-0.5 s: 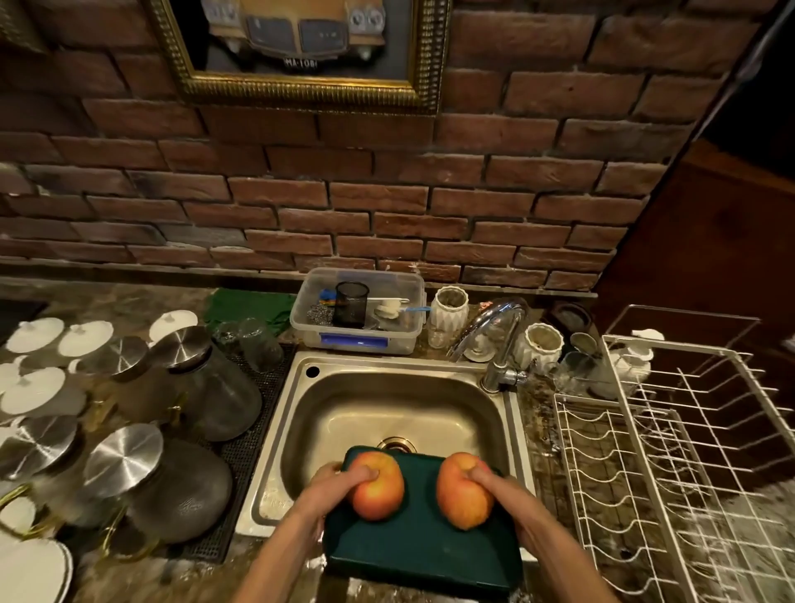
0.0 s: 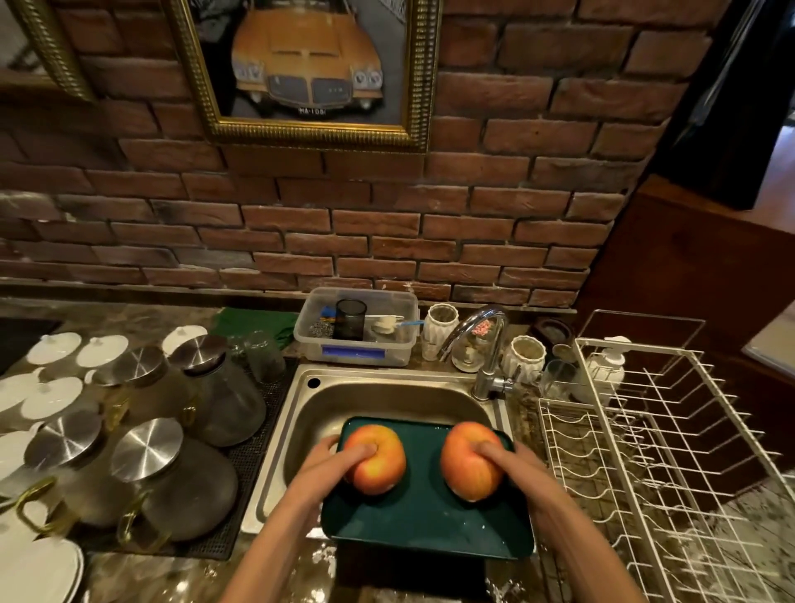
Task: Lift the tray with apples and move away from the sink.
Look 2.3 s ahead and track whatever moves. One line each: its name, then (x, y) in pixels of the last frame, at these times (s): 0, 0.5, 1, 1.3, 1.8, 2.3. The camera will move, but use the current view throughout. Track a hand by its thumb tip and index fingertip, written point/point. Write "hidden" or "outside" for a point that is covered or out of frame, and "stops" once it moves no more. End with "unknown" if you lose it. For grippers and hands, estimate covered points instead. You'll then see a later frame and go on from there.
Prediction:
dark green tray: (426, 491) (503, 438) (709, 444) (744, 468) (734, 472) (738, 473)
small round red-yellow apple: (374, 459) (433, 392) (622, 392) (658, 420) (655, 427) (665, 428)
large red-yellow apple: (472, 461) (558, 395) (777, 407) outside (789, 443) (786, 442)
left hand: (376, 446)/(352, 435) (436, 373)/(408, 365) (640, 368)/(572, 366) (675, 399)/(602, 390) (675, 406)/(592, 392) (674, 388)/(600, 371)
right hand: (471, 446)/(488, 443) (564, 368)/(582, 378) outside/(779, 377) outside outside outside

